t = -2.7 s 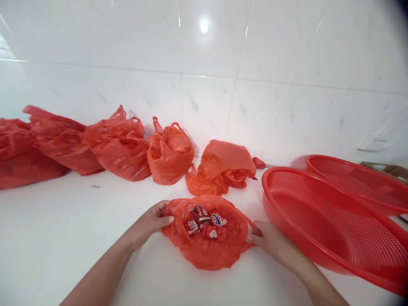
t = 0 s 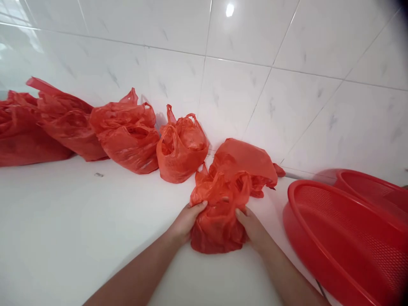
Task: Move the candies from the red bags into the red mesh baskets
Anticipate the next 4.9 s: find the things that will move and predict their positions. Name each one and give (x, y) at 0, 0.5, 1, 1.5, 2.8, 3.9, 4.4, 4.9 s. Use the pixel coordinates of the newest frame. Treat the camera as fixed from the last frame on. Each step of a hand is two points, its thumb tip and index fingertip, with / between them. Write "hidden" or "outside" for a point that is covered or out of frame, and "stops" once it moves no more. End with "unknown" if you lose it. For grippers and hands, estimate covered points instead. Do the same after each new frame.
red plastic bag with wrapped candies: (219, 217) (228, 231) (218, 249) (220, 255) (226, 243) (218, 249) (98, 204) (76, 206)
empty red plastic bag: (203, 177) (203, 177) (203, 177) (203, 177) (203, 177) (203, 177) (203, 177) (215, 200)
left hand: (209, 201)/(214, 197) (200, 200)/(212, 206) (206, 206)/(206, 220) (224, 224)/(220, 202) (214, 219)/(218, 219) (195, 263)/(215, 237) (91, 225)/(91, 206) (201, 217)/(196, 193)
right hand: (234, 210)/(225, 204) (255, 206)/(256, 211) (219, 219)/(211, 209) (218, 212)/(220, 222) (246, 203)/(238, 198) (240, 207)/(240, 209) (237, 204)/(242, 188) (230, 221)/(222, 220)

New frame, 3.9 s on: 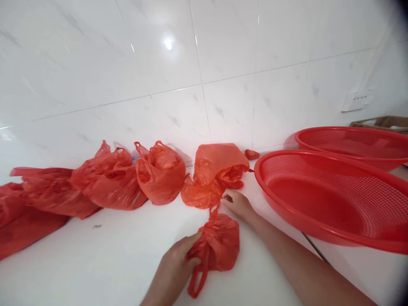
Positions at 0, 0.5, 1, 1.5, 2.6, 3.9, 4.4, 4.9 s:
red plastic bag with wrapped candies: (215, 244) (100, 252) (81, 261) stops
empty red plastic bag: (200, 194) (200, 194) (199, 203) (198, 208) (202, 244) (207, 242) (199, 239) (196, 234)
left hand: (192, 262)/(204, 234) (95, 270)/(92, 254) (190, 223)/(182, 205) (181, 223)/(180, 215) (173, 218)/(180, 216) (179, 212)/(191, 210) (183, 212)/(192, 212) (180, 209)/(192, 209)
right hand: (223, 200)/(223, 202) (220, 199)/(220, 184) (218, 216)/(211, 218) (221, 218)/(217, 203) (228, 224)/(228, 211) (222, 215)/(218, 207) unknown

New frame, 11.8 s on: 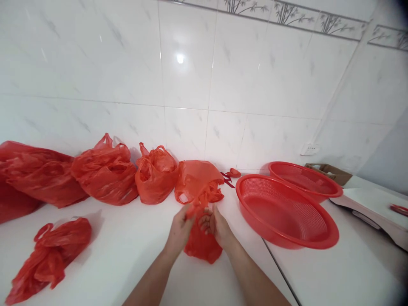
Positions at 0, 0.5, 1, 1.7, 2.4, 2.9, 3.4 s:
empty red plastic bag: (203, 231) (216, 225) (204, 234) (196, 226) (190, 219) (195, 223) (183, 225)
left hand: (198, 215)/(200, 209) (213, 232)/(208, 229) (197, 216)/(194, 216) (177, 224)/(180, 206) (170, 214)/(170, 211) (199, 232)/(207, 224) (205, 233)/(212, 232)
right hand: (214, 203)/(203, 214) (213, 215)/(210, 212) (208, 219)/(208, 218) (219, 213)/(219, 213) (215, 221)/(214, 216) (208, 222)/(204, 218) (196, 236)/(193, 227)

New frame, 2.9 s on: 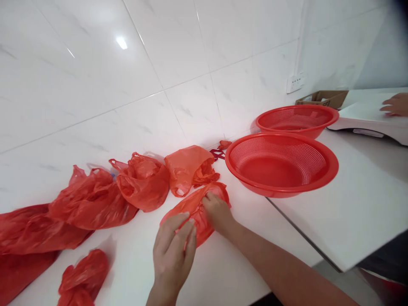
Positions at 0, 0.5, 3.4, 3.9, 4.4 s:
empty red plastic bag: (193, 214) (184, 220) (199, 206) (196, 200) (196, 205)
left hand: (187, 229)/(190, 220) (201, 222)/(208, 217) (175, 207)/(177, 208) (174, 203)/(178, 205) unknown
right hand: (206, 208)/(201, 205) (200, 223)/(196, 216) (202, 211)/(198, 205) (201, 199)/(200, 194) (203, 195)/(200, 192)

